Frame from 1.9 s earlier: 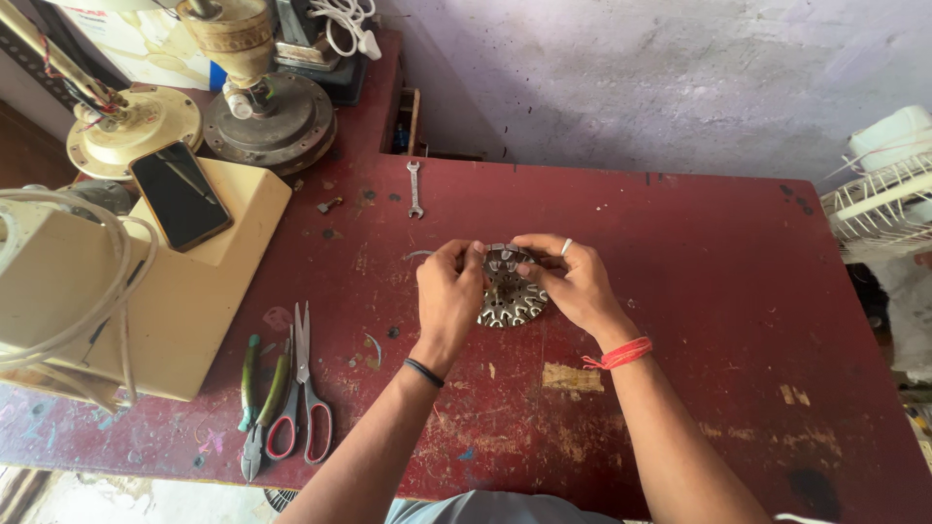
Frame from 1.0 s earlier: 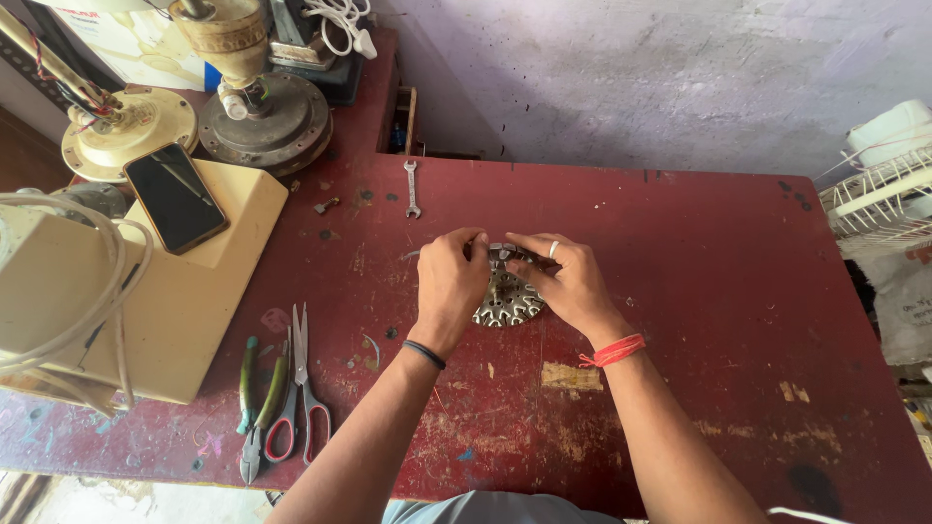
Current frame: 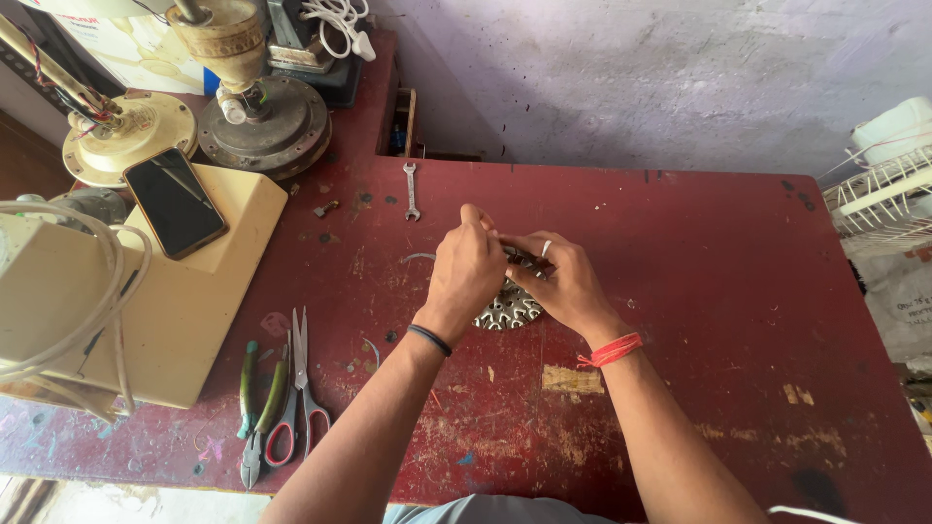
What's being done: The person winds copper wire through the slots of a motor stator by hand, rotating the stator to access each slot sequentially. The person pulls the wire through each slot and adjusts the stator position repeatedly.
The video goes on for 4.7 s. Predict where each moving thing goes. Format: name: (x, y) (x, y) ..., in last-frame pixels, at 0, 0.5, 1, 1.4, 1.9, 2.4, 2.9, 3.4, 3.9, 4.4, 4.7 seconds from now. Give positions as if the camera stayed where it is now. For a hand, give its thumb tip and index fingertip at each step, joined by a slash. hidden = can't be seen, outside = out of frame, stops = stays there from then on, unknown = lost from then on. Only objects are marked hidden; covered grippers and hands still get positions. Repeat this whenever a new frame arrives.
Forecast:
left hand: (491, 228)/(482, 225) (487, 275)/(484, 273) (494, 288)/(496, 293) (489, 317)/(495, 317) (495, 304)/(495, 312) (487, 275)/(500, 302) (488, 302)/(493, 335) (478, 330)/(500, 329) (474, 341)/(490, 354) (480, 347)/(473, 343) (477, 276)/(453, 228)
right hand: (501, 271)/(505, 238) (510, 271)/(508, 244) (514, 271)/(504, 251) (516, 274)/(506, 259) (501, 283)/(502, 263) (500, 281)/(497, 256) (507, 274)/(500, 268) (497, 275)/(496, 263) (496, 284)/(496, 273) (503, 288)/(499, 275) (506, 280)/(503, 265)

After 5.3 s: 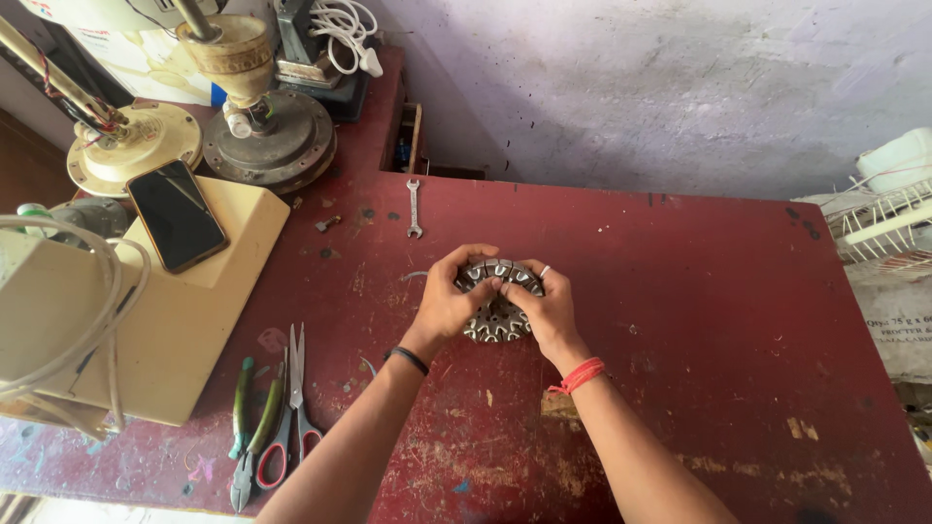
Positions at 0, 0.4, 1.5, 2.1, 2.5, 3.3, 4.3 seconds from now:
round slotted metal motor stator: (498, 300) (504, 302) (499, 308) (498, 305) (500, 299) (496, 306) (494, 277)
left hand: (498, 285)/(495, 258) (505, 287)/(503, 265) (502, 283)/(506, 257) (499, 283)/(502, 256) (489, 283)/(497, 253) (490, 293)/(493, 267) (482, 258)/(490, 233)
right hand: (505, 289)/(507, 276) (480, 345)/(491, 338) (483, 369)/(474, 390) (477, 397)/(474, 371) (528, 279)/(548, 241) (501, 293)/(520, 264) (494, 277)/(488, 268)

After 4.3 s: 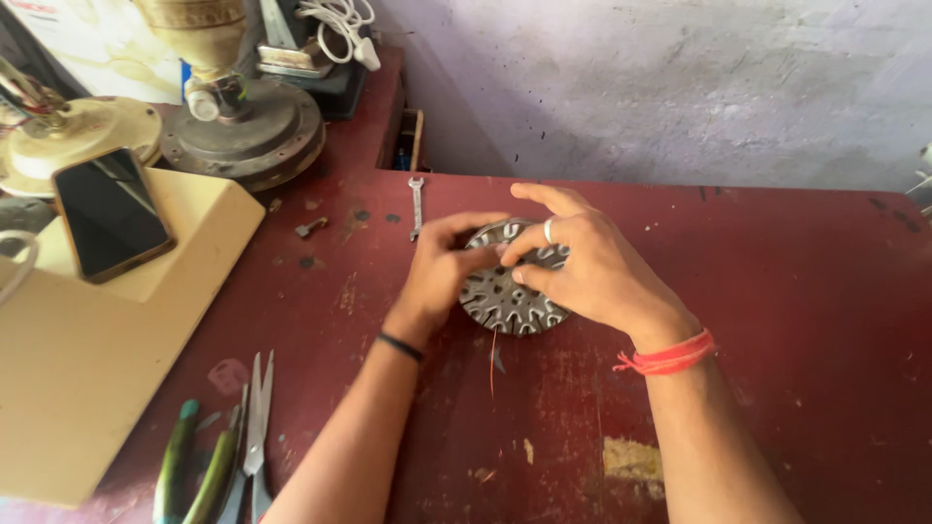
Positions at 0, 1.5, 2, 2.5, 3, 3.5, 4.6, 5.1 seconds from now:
thin copper wire: (492, 357) hidden hidden (586, 336) (586, 323) (581, 335) (549, 346) hidden
left hand: (500, 253)/(508, 221) (536, 263)/(533, 237) (528, 261)/(531, 238) (536, 268)/(528, 245) (542, 271)/(525, 240) (543, 271)/(536, 223) (515, 223)/(524, 229) (503, 227)/(525, 240)
right hand: (521, 273)/(512, 259) (555, 267)/(548, 259) (536, 290)/(525, 274) (573, 243)/(572, 240) (551, 215)/(553, 205) (594, 216)/(579, 199) (506, 270)/(524, 269) (521, 269)/(529, 282)

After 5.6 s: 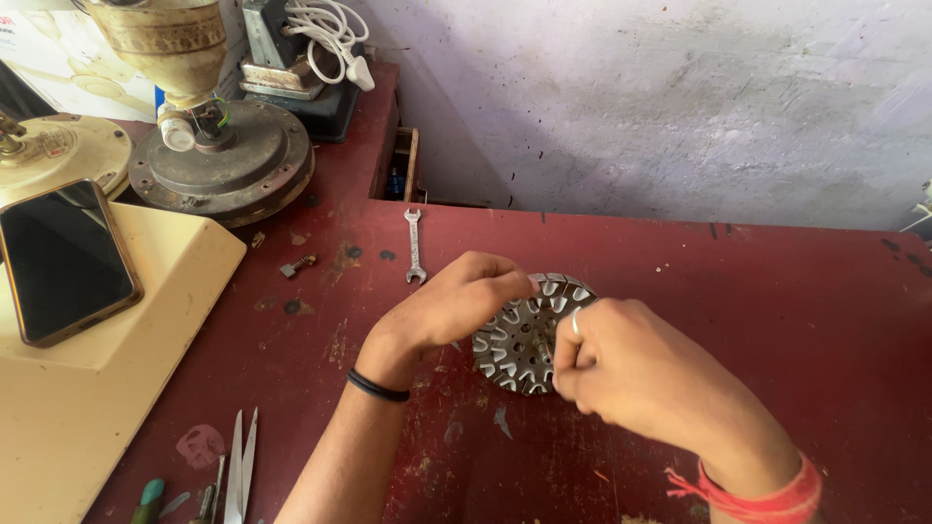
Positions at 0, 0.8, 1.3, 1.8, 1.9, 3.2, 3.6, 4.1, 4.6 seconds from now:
left hand: (528, 284)/(526, 299) (535, 317)/(525, 311) (536, 321)/(537, 276) (536, 328)/(536, 292) (537, 325)/(541, 290) (524, 282)/(542, 277) (516, 265)/(528, 260) (527, 271)/(536, 259) (550, 313)/(558, 253)
right hand: (554, 382)/(565, 385) (565, 357)/(560, 349) (557, 320)/(555, 260) (556, 315)/(550, 262) (559, 312)/(552, 263) (557, 308)/(561, 266) (560, 312)/(558, 249) (570, 308)/(558, 266) (562, 310)/(564, 274)

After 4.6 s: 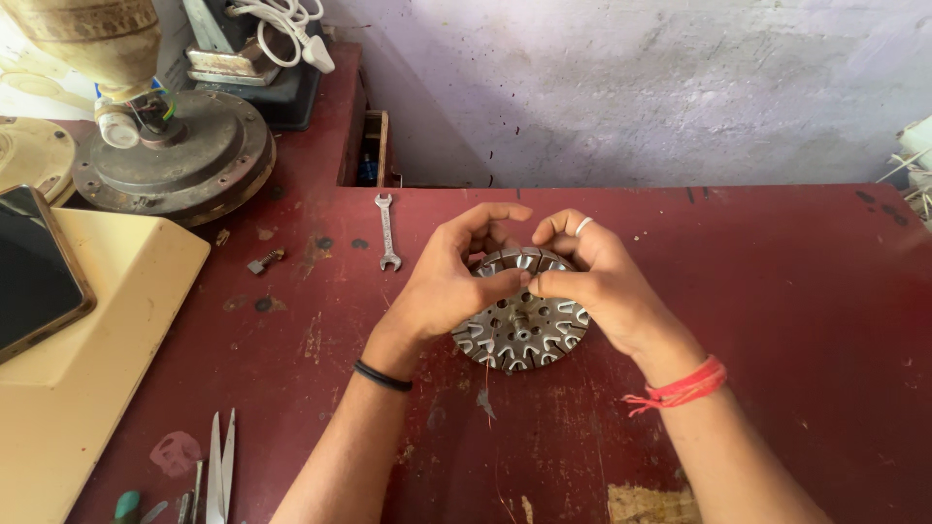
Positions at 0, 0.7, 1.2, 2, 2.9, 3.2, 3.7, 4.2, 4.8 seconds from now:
thin copper wire: (486, 390) (504, 445) (474, 433) (527, 403) (536, 405) (556, 396) (571, 385) (562, 376) (539, 391)
left hand: (524, 283)/(528, 221) (512, 276)/(525, 236) (537, 285)/(530, 259) (525, 273)/(521, 255) stops
right hand: (535, 279)/(536, 242) (477, 350)/(480, 336) (492, 406)/(478, 417) (604, 409)/(565, 380) (520, 323)/(507, 304) (541, 333)/(529, 323) (560, 246)/(554, 234) (536, 230)/(543, 221) (541, 291)/(540, 269)

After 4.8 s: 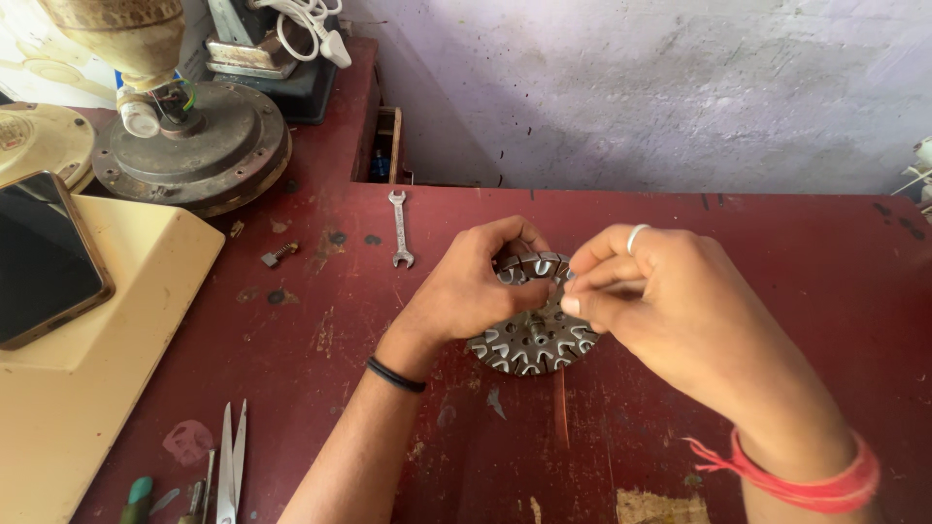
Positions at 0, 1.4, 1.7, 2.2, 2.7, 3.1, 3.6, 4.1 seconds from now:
thin copper wire: (561, 399) (551, 386) (571, 387) (576, 386) (567, 376) (569, 379) (602, 385) (607, 393)
left hand: (548, 293)/(544, 260) (536, 230)/(545, 251) (540, 240)/(553, 247) (530, 239)/(550, 254) (521, 235)/(541, 253) (520, 234)/(528, 260) (529, 249)/(541, 258) (538, 280)/(551, 236)
right hand: (566, 298)/(565, 276) (545, 309)/(572, 313) (555, 316)/(560, 312) (545, 301)/(542, 296) (539, 289)/(535, 282) (548, 301)/(539, 288) (560, 307)/(560, 295) (570, 326)/(572, 323)

